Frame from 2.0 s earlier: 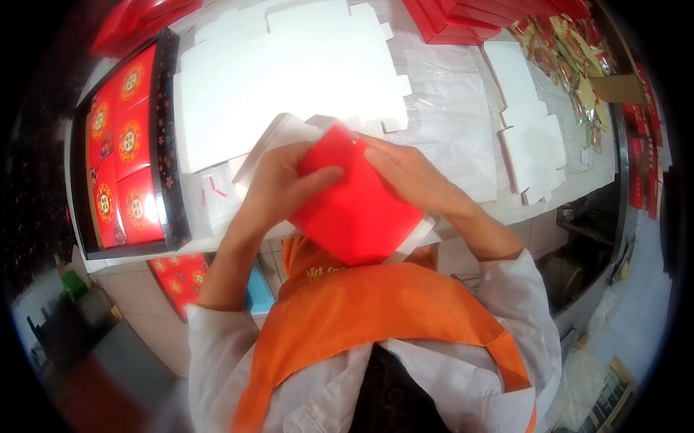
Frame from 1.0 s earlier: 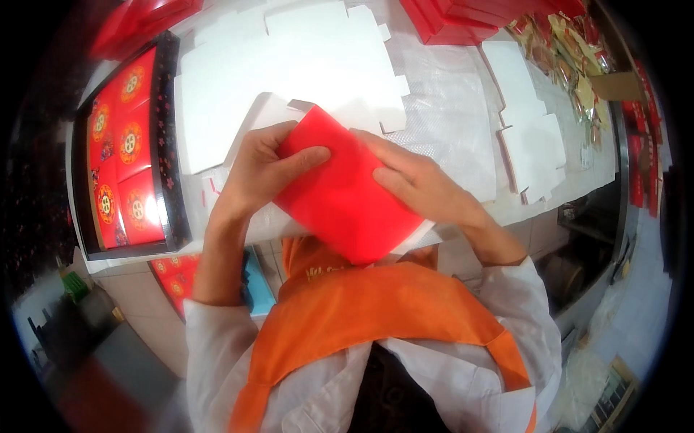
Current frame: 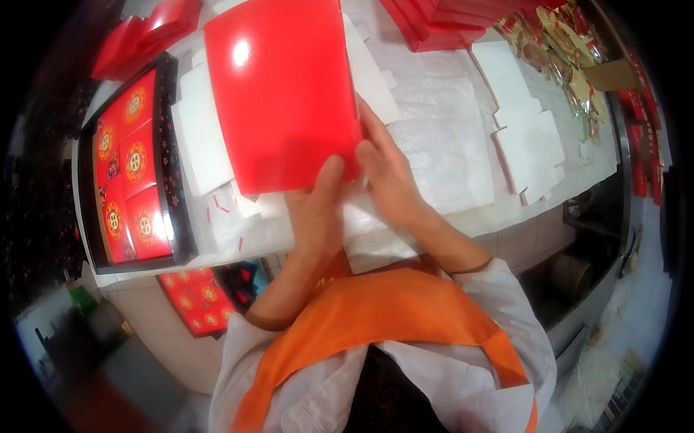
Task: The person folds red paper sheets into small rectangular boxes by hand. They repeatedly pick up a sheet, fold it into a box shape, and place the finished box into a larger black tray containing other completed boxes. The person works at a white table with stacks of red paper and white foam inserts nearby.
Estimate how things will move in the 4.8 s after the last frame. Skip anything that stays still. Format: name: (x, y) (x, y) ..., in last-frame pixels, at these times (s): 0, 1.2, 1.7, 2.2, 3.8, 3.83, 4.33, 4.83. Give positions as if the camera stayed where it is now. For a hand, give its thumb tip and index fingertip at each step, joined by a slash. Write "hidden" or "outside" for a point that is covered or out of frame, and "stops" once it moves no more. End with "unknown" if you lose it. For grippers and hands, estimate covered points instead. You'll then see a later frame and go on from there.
red cardboard box: (284, 95) (278, 102) (275, 104) (272, 105) (354, 219) (353, 219) (355, 219) (359, 221)
left hand: (336, 159)/(322, 135) (334, 163)/(325, 145) (335, 163)/(325, 146) (331, 164)/(322, 144) (310, 181)/(284, 170) (313, 180)/(282, 168) (310, 172)/(316, 166) (315, 180)/(307, 179)
right hand: (355, 141)/(355, 98) (364, 143)/(353, 111) (358, 154)/(352, 121) (350, 162)/(345, 123) (395, 155)/(391, 143) (396, 154)/(394, 140) (394, 150)/(384, 147) (390, 156)/(380, 162)

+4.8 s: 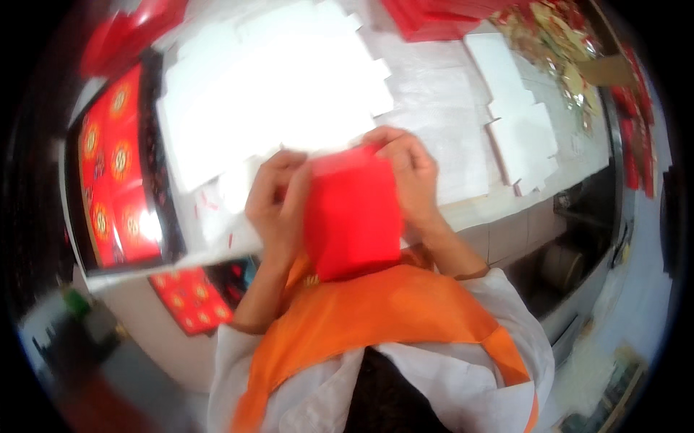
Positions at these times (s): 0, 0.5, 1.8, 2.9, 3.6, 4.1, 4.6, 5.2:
red cardboard box: (352, 213) (252, 124) (272, 146) (351, 218) (347, 219) (348, 217) (347, 216) (364, 105)
left hand: (306, 172)/(298, 171) (178, 125)/(165, 105) (225, 184)/(193, 172) (322, 208)/(299, 174) (307, 174)/(281, 159) (307, 176)/(304, 169) (304, 180)/(305, 179) (245, 103)/(229, 65)
right hand: (383, 145)/(373, 152) (502, 44)/(504, 40) (307, 70)/(300, 42) (385, 146)/(378, 147) (384, 157)/(387, 140) (381, 158)/(372, 152) (381, 159)/(369, 163) (446, 156)/(455, 105)

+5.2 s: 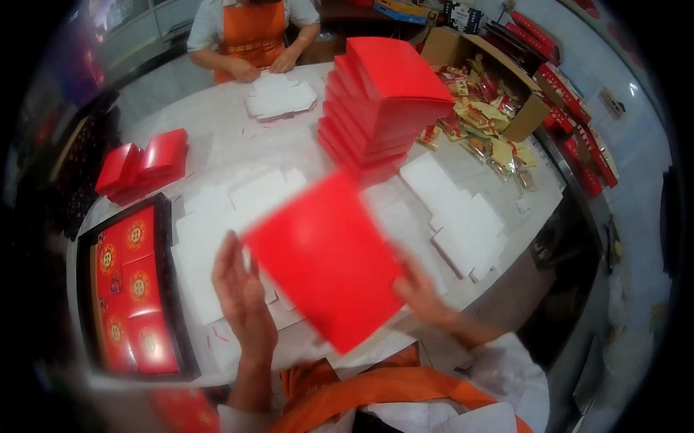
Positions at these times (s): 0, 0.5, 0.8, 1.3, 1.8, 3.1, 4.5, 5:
red cardboard box: (325, 260) (405, 58) (400, 61) (400, 61) (400, 61) (400, 61) hidden hidden
red cardboard box with white inside: (233, 238) (233, 238) (233, 238) (233, 238) (243, 255) (307, 306) (314, 316) (314, 317)
left hand: (247, 273)/(232, 244) (232, 298)/(230, 286) (239, 296)/(237, 283) (246, 274)/(229, 257) (204, 289)/(182, 280) (250, 307)/(236, 270) (305, 307)/(296, 302) (308, 307)/(301, 304)
right hand: (391, 283)/(390, 243) (457, 57)/(452, 50) (463, 53)/(457, 50) (392, 195)/(391, 174) (324, 226)/(326, 200) (365, 251)/(358, 235) (328, 282)/(311, 275) (326, 291)/(313, 276)

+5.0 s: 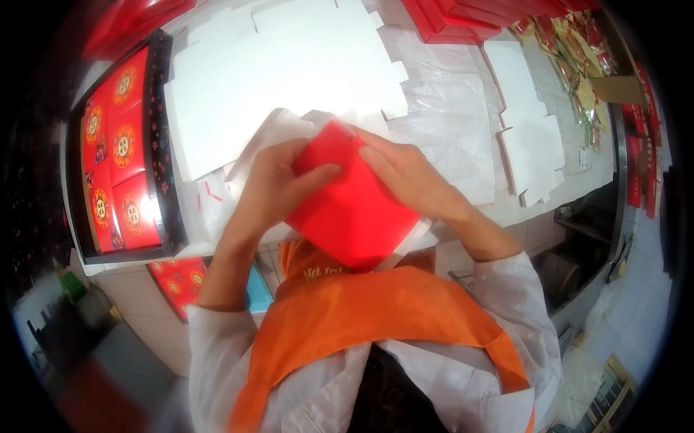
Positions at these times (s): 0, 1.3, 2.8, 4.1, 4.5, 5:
red cardboard box with white inside: (349, 200) (312, 70) (286, 82) (297, 77) (372, 142) (359, 213)
left hand: (332, 169)/(323, 161) (349, 167)/(339, 141) (344, 153)/(343, 134) (341, 142)/(342, 124) (370, 249)/(376, 243) (314, 163)/(309, 145)
right hand: (365, 152)/(348, 127) (380, 107)/(388, 70) (360, 141)/(371, 95) (376, 152)/(380, 109) (420, 105)/(455, 63) (402, 163)/(393, 140)

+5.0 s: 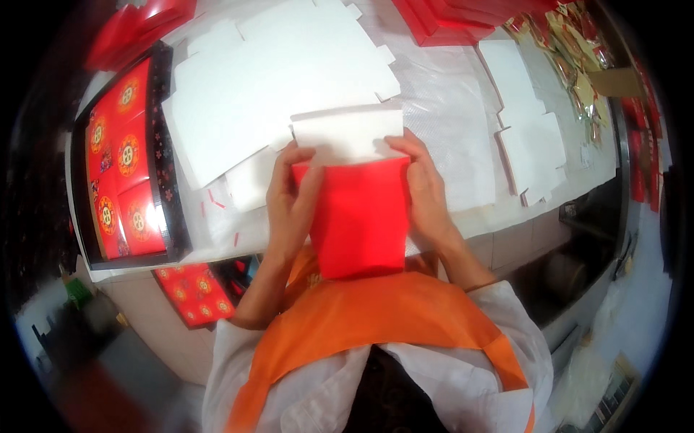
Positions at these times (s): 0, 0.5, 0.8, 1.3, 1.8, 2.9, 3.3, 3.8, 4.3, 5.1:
red cardboard box with white inside: (358, 216) (364, 214) (366, 214) (367, 217) (348, 186) (288, 127) (287, 139) (311, 141) (365, 194) (351, 235)
gold snack packet: hidden hidden hidden hidden hidden (506, 110) (388, 72) hidden hidden hidden
left hand: (314, 168)/(309, 151) (327, 166)/(306, 152) (326, 163)/(322, 155) (322, 171)/(319, 173) (287, 161)/(282, 118) (224, 155)/(196, 137) (228, 169)/(195, 151) (249, 172)/(226, 154) (317, 252)/(299, 219) (300, 198)/(278, 185)
right hand: (400, 166)/(390, 144) (402, 151)/(408, 138) (403, 142)/(395, 142) (404, 147)/(391, 152) (447, 101)/(438, 90) (533, 113)/(532, 92) (409, 58)/(406, 41) (380, 105)/(372, 101) (407, 133)/(401, 116) (384, 177)/(391, 160)

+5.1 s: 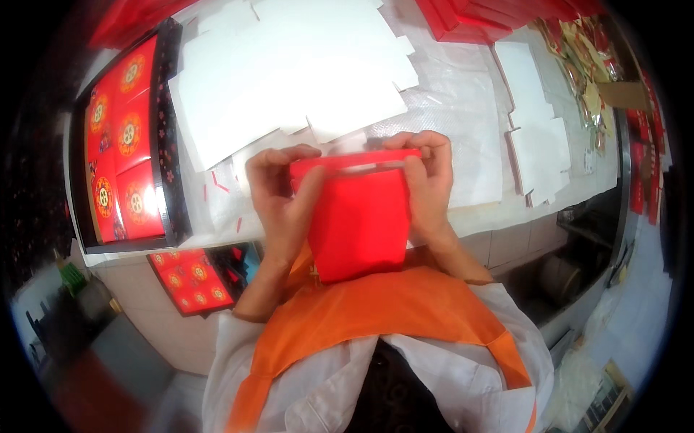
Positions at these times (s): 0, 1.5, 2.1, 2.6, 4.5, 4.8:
red cardboard box with white inside: (358, 216) (385, 123) hidden hidden hidden hidden
flat white box blank: (295, 70) (295, 70) (295, 70) (285, 69) (465, 102) (320, 90)
stack of small white box blanks: (534, 128) (534, 128) (534, 128) (534, 128) (553, 211) (515, 144)
left hand: (313, 170)/(291, 155) (290, 89)/(283, 49) (217, 141)/(207, 125) (199, 134)/(184, 129) (456, 140)/(442, 140) (293, 137)/(289, 123)
right hand: (402, 155)/(410, 139) (460, 189)/(473, 136) unknown

